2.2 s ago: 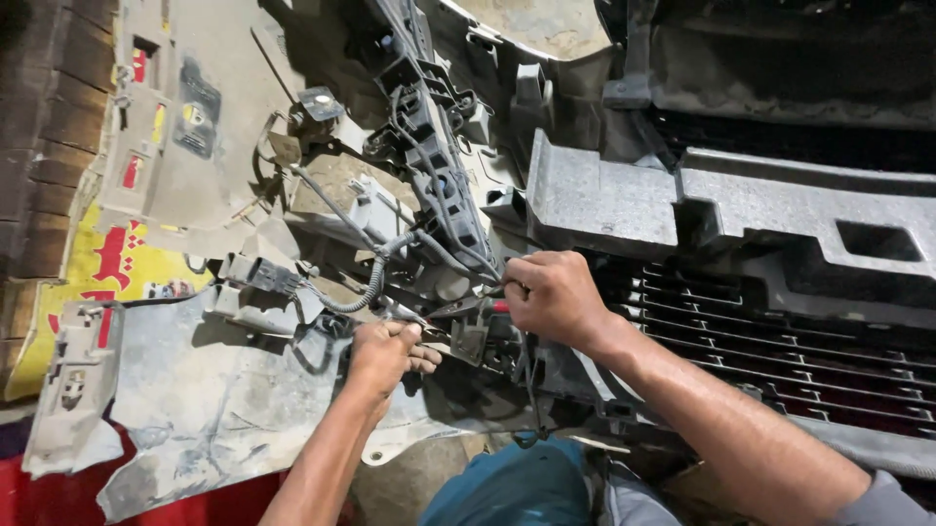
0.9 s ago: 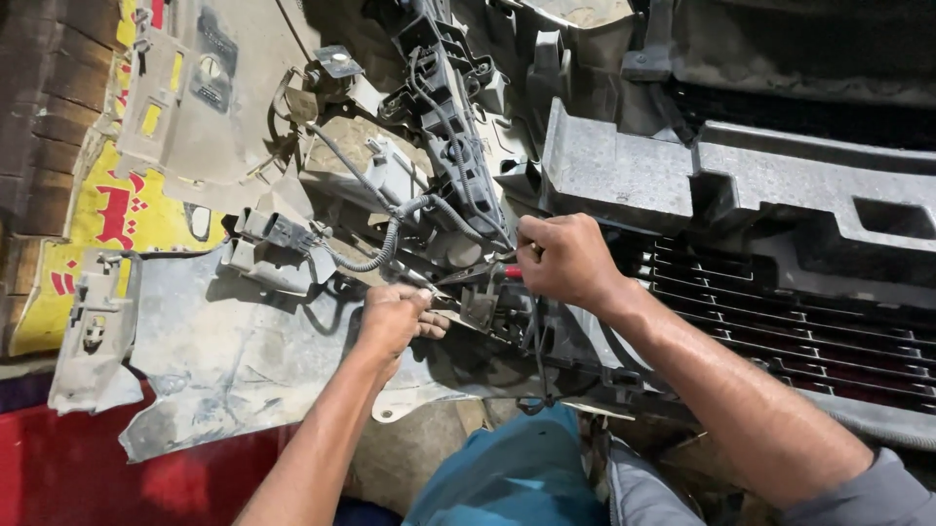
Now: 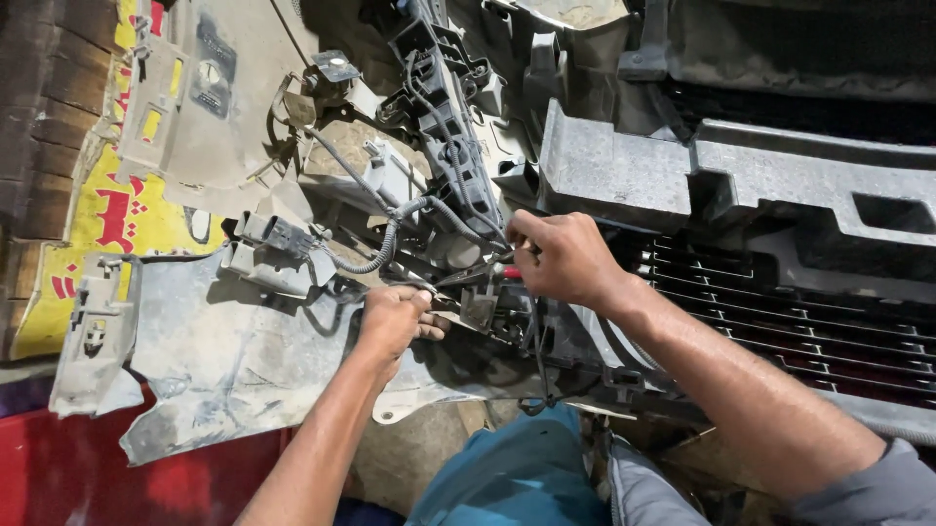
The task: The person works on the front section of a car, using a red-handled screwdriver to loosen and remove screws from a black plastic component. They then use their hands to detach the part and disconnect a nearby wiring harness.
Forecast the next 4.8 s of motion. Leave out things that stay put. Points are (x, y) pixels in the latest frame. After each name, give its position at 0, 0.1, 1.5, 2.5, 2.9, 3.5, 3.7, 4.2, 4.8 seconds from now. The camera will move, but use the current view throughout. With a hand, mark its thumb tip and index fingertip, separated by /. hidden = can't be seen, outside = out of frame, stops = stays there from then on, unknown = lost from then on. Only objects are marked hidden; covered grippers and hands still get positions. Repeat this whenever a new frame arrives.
red-handled pliers: (505, 270) (498, 268) (490, 279) (482, 300) (481, 297) (489, 290) stops
right hand: (518, 251)/(516, 244) (493, 268)/(495, 245) (523, 293)/(502, 276) (501, 324)/(493, 312) (499, 317)/(487, 300) (503, 311)/(492, 293) (505, 308)/(493, 290) (503, 313)/(500, 305) (499, 315)/(493, 303)

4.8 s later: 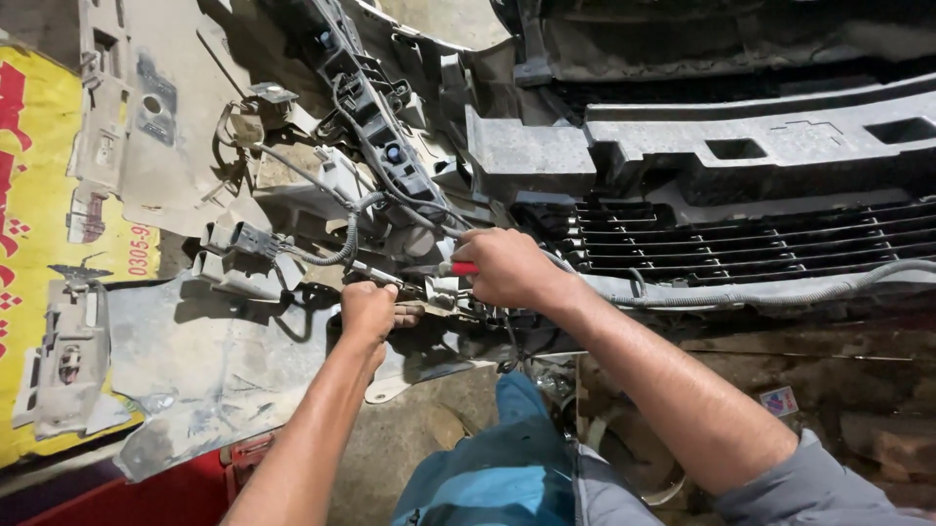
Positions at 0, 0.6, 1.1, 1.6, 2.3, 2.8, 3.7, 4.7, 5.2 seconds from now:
red-handled pliers: (456, 269) (458, 267) (450, 270) (450, 269) (460, 272) (456, 275) (456, 272) (689, 398) (685, 380)
left hand: (392, 285)/(396, 291) (393, 285)/(397, 291) (393, 287)/(397, 295) (404, 289)/(402, 302) (393, 288)/(398, 294) (403, 291)/(405, 297) (399, 283)/(403, 289) (391, 276)/(388, 273) (384, 279)/(383, 275)
right hand: (468, 282)/(461, 275) (473, 278)/(463, 271) (465, 284)/(455, 276) (466, 283)/(460, 276) (475, 286)/(466, 276) (471, 287)/(465, 278) (469, 288)/(460, 279) (681, 406)/(690, 390) (679, 392)/(677, 384)

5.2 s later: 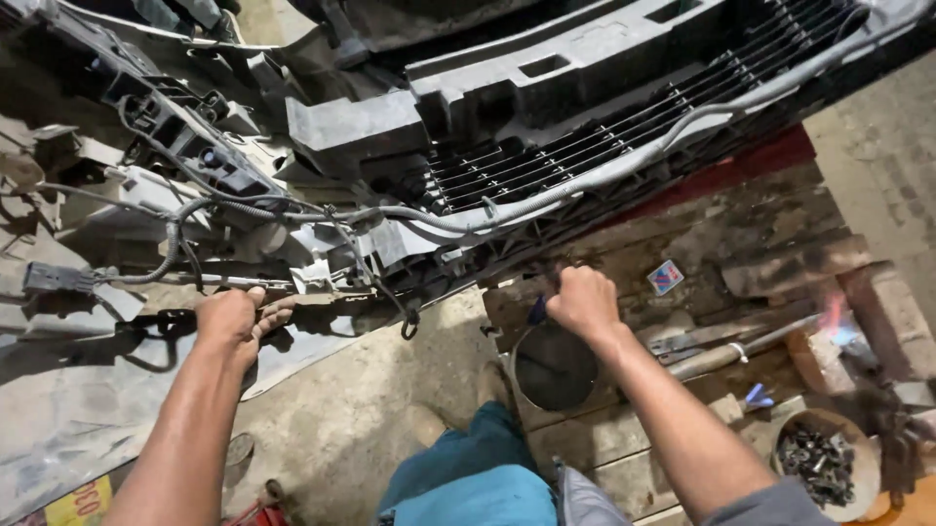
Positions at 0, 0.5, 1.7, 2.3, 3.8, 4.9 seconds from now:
car front bumper assembly with grille: (358, 126) (357, 122) (340, 121) (346, 117) stops
right hand: (566, 294)/(567, 289) (539, 362)/(546, 351) (274, 283)/(227, 253) (290, 294)/(265, 266) (292, 297)/(271, 273) (276, 303)/(245, 260)

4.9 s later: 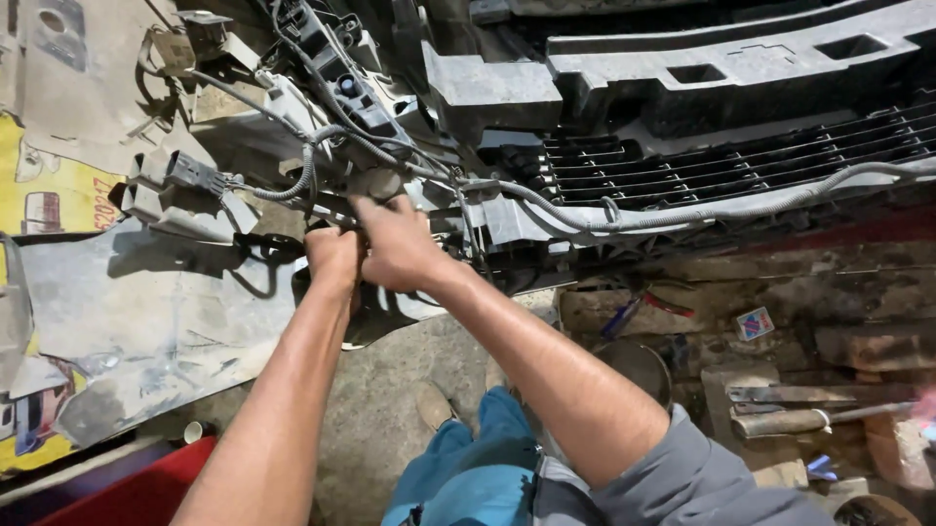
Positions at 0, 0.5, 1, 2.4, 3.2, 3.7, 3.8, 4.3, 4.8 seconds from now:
car front bumper assembly with grille: (494, 85) (493, 85) (496, 85) (495, 86) (493, 86) (490, 86) (490, 89) (492, 87) (487, 106)
right hand: (378, 259)/(354, 206) (383, 249)/(370, 221) (376, 256)/(367, 232) (384, 263)/(375, 239) (384, 255)/(368, 230) (393, 259)/(357, 207) (411, 249)/(382, 193) (424, 240)/(408, 216) (548, 270)/(531, 221)

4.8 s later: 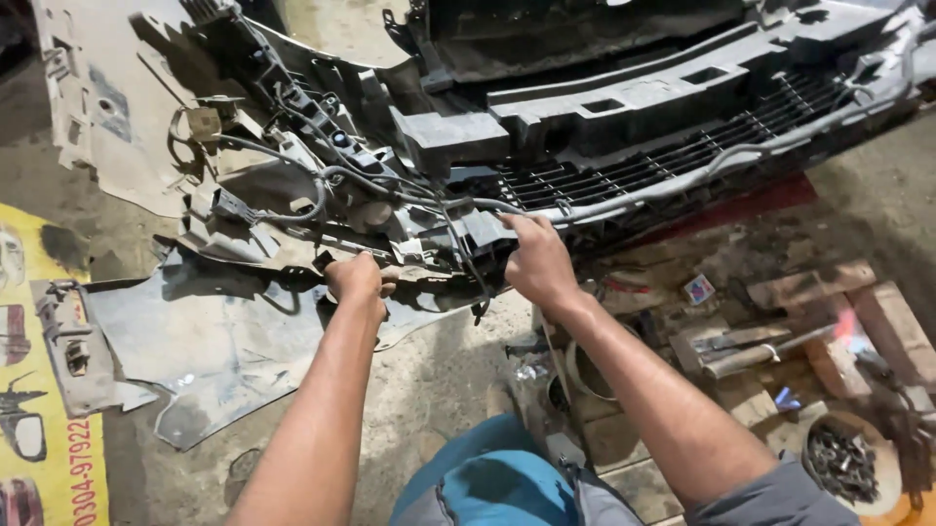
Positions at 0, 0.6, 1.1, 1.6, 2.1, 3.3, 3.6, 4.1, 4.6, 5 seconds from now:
left hand: (368, 257)/(362, 266) (365, 247)/(363, 262) (341, 240)/(345, 257) (339, 229)/(351, 246) (335, 228)/(341, 242) (339, 240)/(347, 253) (341, 235)/(344, 255) (342, 238)/(351, 258) (331, 249)/(340, 259) (369, 258)/(364, 257)

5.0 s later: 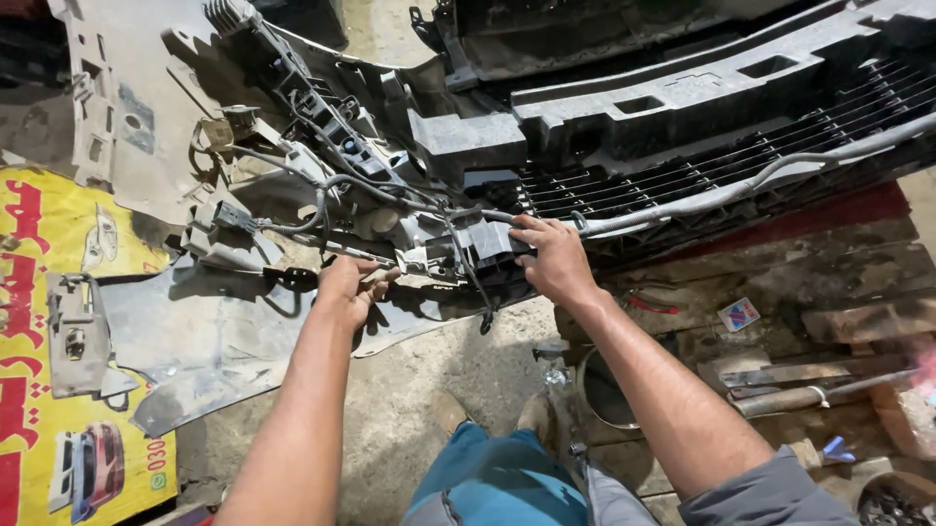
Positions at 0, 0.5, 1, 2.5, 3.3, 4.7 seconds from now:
left hand: (378, 266)/(375, 263) (335, 234)/(362, 252) (332, 232)/(358, 252) (364, 250)/(360, 241) (362, 261)/(361, 260) (338, 190)/(322, 168)
right hand: (521, 265)/(510, 235) (522, 265)/(508, 235) (521, 264)/(507, 235) (682, 275)/(688, 263) (632, 310)/(632, 302) (644, 316)/(650, 321)

